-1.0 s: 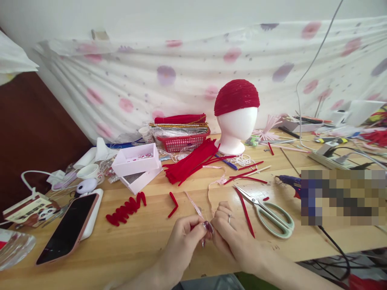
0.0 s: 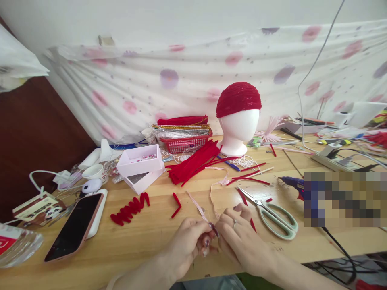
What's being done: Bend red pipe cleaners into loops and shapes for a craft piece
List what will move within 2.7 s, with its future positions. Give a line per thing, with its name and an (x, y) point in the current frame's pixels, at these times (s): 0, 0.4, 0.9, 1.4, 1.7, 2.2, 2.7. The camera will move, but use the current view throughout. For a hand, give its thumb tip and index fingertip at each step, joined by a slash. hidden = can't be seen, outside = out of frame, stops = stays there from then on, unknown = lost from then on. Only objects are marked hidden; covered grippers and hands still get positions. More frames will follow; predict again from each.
red pipe cleaner with a single loop: (215, 230) (213, 226) (211, 227) (207, 235) (196, 235) (204, 245) (224, 220)
left hand: (214, 227)/(211, 239) (210, 216)/(207, 230) (217, 215)/(202, 226) (205, 228)/(203, 238) (198, 236)/(195, 245) outside/(76, 289) outside
right hand: (223, 230)/(221, 244) (223, 223)/(225, 238) (215, 228)/(221, 244) (205, 238)/(214, 259) (202, 245)/(201, 245) (211, 263)/(215, 253) (225, 236)/(231, 225)

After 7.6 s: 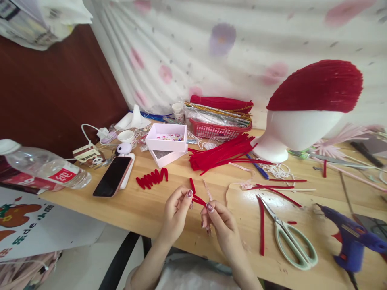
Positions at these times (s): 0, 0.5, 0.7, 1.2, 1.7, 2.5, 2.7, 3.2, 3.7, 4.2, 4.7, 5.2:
red pipe cleaner with a single loop: (200, 201) (201, 217) (203, 217) (205, 212) (207, 208) (204, 210) (204, 200) (209, 200) (209, 205) (208, 205) (203, 201) (199, 207)
left hand: (191, 192)/(191, 204) (200, 195)/(197, 207) (203, 196)/(194, 208) (206, 192)/(198, 204) (212, 202)/(206, 210) (204, 193)/(203, 210) (209, 198)/(207, 211) (214, 204)/(214, 213) (207, 200)/(210, 215) (209, 204)/(212, 214) (205, 201)/(208, 209) (200, 192)/(195, 202)
right hand: (208, 204)/(202, 216) (197, 224)/(201, 231) (199, 225)/(207, 231) (202, 218)/(214, 233) (204, 213)/(211, 226) (198, 210)/(207, 225) (201, 207)/(213, 223) (203, 206)/(208, 221) (210, 218)/(206, 219) (207, 219)/(211, 222) (203, 210)/(213, 224) (201, 216)/(209, 230)

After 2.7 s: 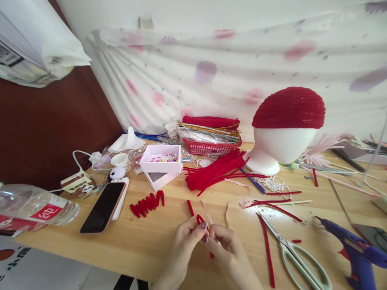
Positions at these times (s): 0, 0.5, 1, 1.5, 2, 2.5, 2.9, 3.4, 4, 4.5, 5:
red pipe cleaner with a single loop: (203, 227) (209, 226) (209, 233) (208, 232) (203, 227) (198, 236) (198, 236) (202, 240) (193, 235) (193, 232) (195, 231)
left hand: (207, 224)/(207, 240) (214, 230)/(214, 240) (206, 228)/(211, 245) (208, 232)/(212, 243) (204, 227)/(208, 236) (198, 219)/(193, 230) (195, 219)/(190, 231) (196, 222)/(188, 237) (186, 214)/(177, 230) (180, 213)/(172, 233) (181, 213)/(181, 232)
right hand: (200, 236)/(215, 253) (202, 233)/(210, 252) (210, 250)/(207, 249) (208, 250)/(213, 253) (203, 239)/(214, 255) (201, 247)/(211, 264) (203, 249)/(212, 265) (206, 252)/(217, 266) (202, 249)/(202, 265) (200, 242)/(196, 233) (205, 239)/(197, 243)

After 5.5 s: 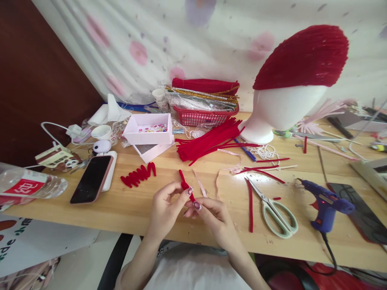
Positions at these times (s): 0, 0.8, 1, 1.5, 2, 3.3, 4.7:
red pipe cleaner with a single loop: (189, 193) (188, 192) (188, 192) (188, 191) (190, 193) (196, 199) (202, 198)
left hand: (191, 189)/(191, 196) (195, 195)/(191, 208) (195, 194)/(192, 207) (195, 193)/(191, 208) (194, 195)/(192, 205) (190, 203)/(200, 195) (194, 201)/(201, 198)
right hand: (194, 202)/(184, 211) (194, 201)/(186, 215) (195, 201)/(186, 213) (196, 200)/(188, 212) (197, 198)/(192, 215) (206, 200)/(201, 203) (214, 199)/(210, 201)

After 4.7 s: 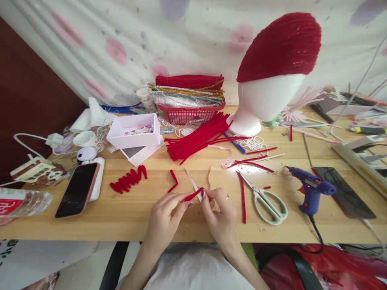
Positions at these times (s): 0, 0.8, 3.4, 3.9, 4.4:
red pipe cleaner with a single loop: (193, 196) (197, 197) (158, 218) (160, 210) (171, 205)
left hand: (186, 201)/(192, 196) (192, 205)/(193, 209) (145, 213)/(152, 217) (147, 210)/(154, 216) (165, 193)/(165, 204)

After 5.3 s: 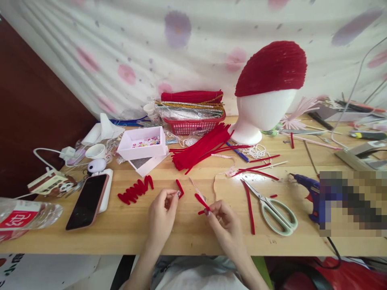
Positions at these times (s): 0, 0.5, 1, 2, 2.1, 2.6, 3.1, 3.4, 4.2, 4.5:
red pipe cleaner with a single loop: (203, 204) (214, 193) (195, 191) (205, 209) (204, 206) (203, 206) (206, 205) (207, 207) (211, 210) (216, 220)
bent red pipe cleaner with two loops: (180, 188) (184, 185) (189, 191) (195, 208) (195, 206) (192, 206) (171, 186) stops
left hand: (179, 195)/(178, 198) (180, 194)/(181, 194) (190, 204)/(191, 200) (196, 220)/(201, 217) (196, 218)/(200, 216) (199, 217)/(205, 219) (177, 199)/(170, 187) (201, 211)/(202, 226) (200, 212)/(201, 229) (201, 219)/(196, 240)
right hand: (209, 211)/(209, 218) (218, 199)/(220, 208) (201, 208)/(195, 203) (207, 192)/(210, 208) (204, 195)/(208, 206) (202, 197)/(207, 210) (209, 196)/(211, 208) (206, 202)/(210, 214) (216, 205)/(219, 218) (207, 225)/(206, 233)

